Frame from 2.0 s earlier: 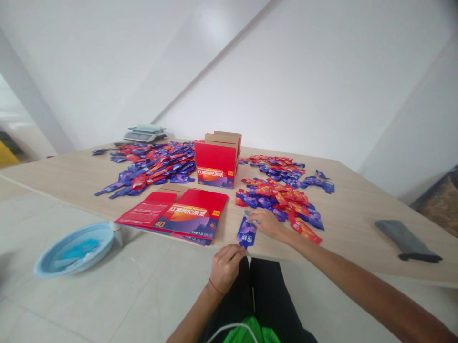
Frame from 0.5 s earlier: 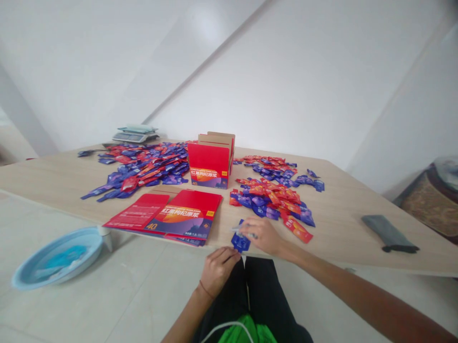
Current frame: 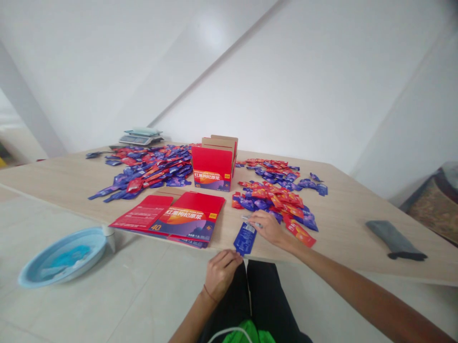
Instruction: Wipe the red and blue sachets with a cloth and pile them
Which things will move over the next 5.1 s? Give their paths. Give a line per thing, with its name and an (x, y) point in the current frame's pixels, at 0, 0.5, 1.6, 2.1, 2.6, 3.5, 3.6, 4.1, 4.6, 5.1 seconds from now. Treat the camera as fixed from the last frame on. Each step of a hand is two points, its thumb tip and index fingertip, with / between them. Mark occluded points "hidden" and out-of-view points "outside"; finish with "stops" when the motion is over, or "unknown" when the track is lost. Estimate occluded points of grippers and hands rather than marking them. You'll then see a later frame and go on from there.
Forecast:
small grey-blue cloth: (250, 221) hidden (235, 234) (236, 234) (264, 204) (337, 227) stops
blue sachet: (245, 239) (244, 242) (243, 235) (242, 235) (245, 233) (237, 234) (235, 233) (235, 233) (249, 228) (259, 240)
left hand: (239, 261)/(245, 261) (239, 260)/(245, 261) (237, 256)/(243, 254) (236, 255)/(242, 254) (239, 256)/(243, 254) (263, 235)/(251, 224) (262, 235)/(251, 225) (261, 239)/(255, 227) (261, 260)/(262, 243) (260, 251)/(263, 250)

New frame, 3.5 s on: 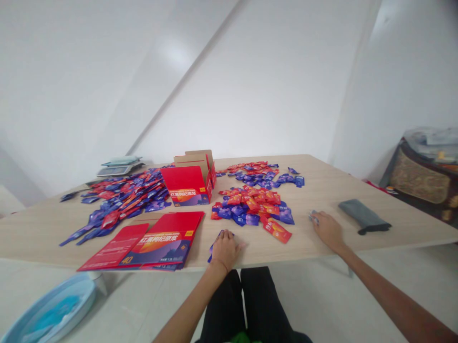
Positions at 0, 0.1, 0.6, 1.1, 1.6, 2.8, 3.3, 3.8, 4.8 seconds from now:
blue sachet: (217, 248) (214, 248) (214, 248) (226, 239) (226, 251) (221, 188) (216, 188) stops
left hand: (242, 243)/(231, 234) (241, 243)/(231, 235) (240, 247)/(234, 236) (241, 269)/(240, 251) (227, 262)/(232, 261) (217, 186)/(221, 187) (212, 188)/(216, 190) unknown

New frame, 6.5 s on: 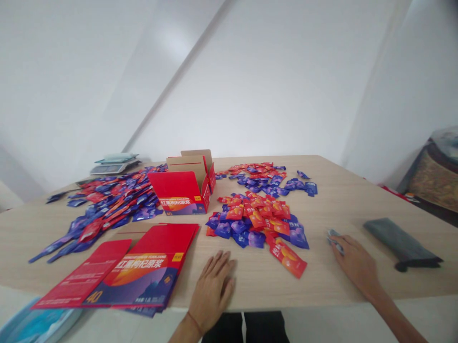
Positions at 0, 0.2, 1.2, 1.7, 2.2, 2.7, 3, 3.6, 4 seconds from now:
left hand: (232, 280)/(237, 263) (231, 281)/(237, 262) (230, 280)/(236, 262) (230, 280)/(236, 261) (230, 280)/(236, 260) (230, 280)/(237, 261) (229, 280)/(237, 262) (252, 182)/(253, 185) (253, 184)/(251, 187)

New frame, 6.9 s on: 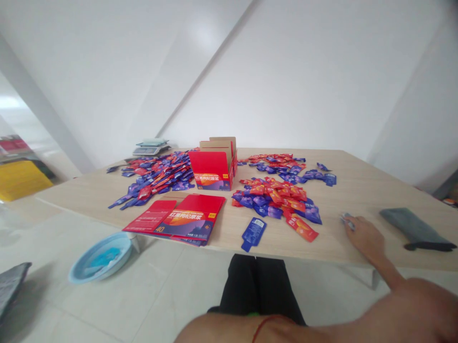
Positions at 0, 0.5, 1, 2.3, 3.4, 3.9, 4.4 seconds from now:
small grey-blue cloth: (346, 220) (345, 219) (345, 219) (346, 220) (347, 221) (324, 206) (254, 222)
right hand: (348, 223)/(346, 220) (348, 223)/(344, 220) (347, 221)/(345, 220) (347, 222)/(345, 219) (347, 223)/(345, 219) (327, 214)/(322, 208) (259, 234)/(252, 233)

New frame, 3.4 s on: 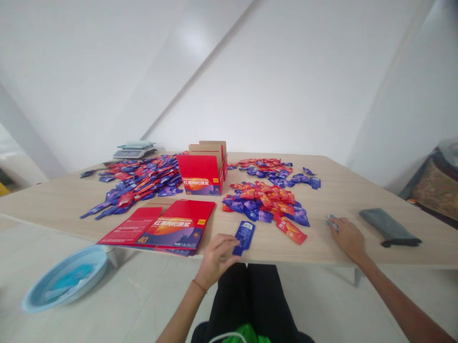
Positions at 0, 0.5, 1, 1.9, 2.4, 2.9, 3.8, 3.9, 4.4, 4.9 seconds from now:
small grey-blue cloth: (332, 222) (312, 208) (245, 227) (266, 214) (263, 212) (243, 232) (255, 218) (262, 215) (334, 218) (340, 223)
blue sachet: (244, 236) (246, 239) (245, 243) (247, 240) (248, 240) (246, 244) (248, 240) (249, 241) (247, 241) (252, 244)
left hand: (240, 255)/(240, 242) (236, 263)/(244, 259) (235, 262)/(243, 260) (238, 262)/(242, 261) (238, 253)/(239, 251) (238, 263)/(244, 261) (237, 261)/(243, 260) (238, 261)/(243, 261) (271, 260)/(275, 247) (273, 267)/(273, 254)
right hand: (333, 224)/(330, 221) (315, 216)/(310, 211) (251, 239)/(244, 239) (270, 218)/(262, 213) (269, 216)/(262, 211) (249, 242)/(243, 241) (263, 224)/(255, 222) (269, 220)/(260, 215) (337, 219)/(332, 216) (342, 226)/(338, 222)

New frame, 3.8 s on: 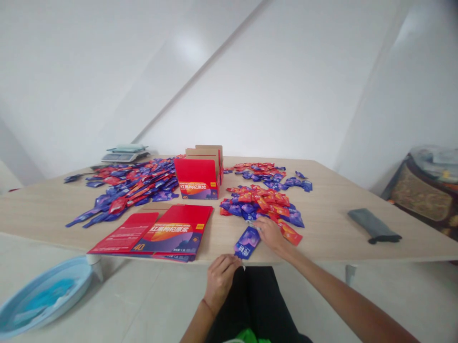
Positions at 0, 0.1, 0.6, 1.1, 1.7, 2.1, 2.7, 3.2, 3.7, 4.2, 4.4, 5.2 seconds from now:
small grey-blue cloth: (253, 221) (260, 217) (327, 219) (332, 224) stops
blue sachet: (248, 243) (248, 244) (243, 244) (246, 249) (254, 251) (251, 245) (240, 196) (233, 189) (240, 193) (238, 193) (234, 186) (234, 186)
left hand: (238, 264)/(244, 263) (239, 265)/(244, 264) (271, 261)/(274, 248) (273, 268)/(272, 256) (255, 264)/(254, 254) (256, 259)/(262, 258) (248, 202)/(249, 205) (239, 187)/(238, 190) (246, 192)/(243, 195) (246, 189)/(245, 191) (246, 198)/(248, 196) (254, 246)/(264, 232)
right hand: (261, 227)/(254, 225) (267, 222)/(258, 217) (330, 220)/(325, 217) (334, 227)/(330, 223) stops

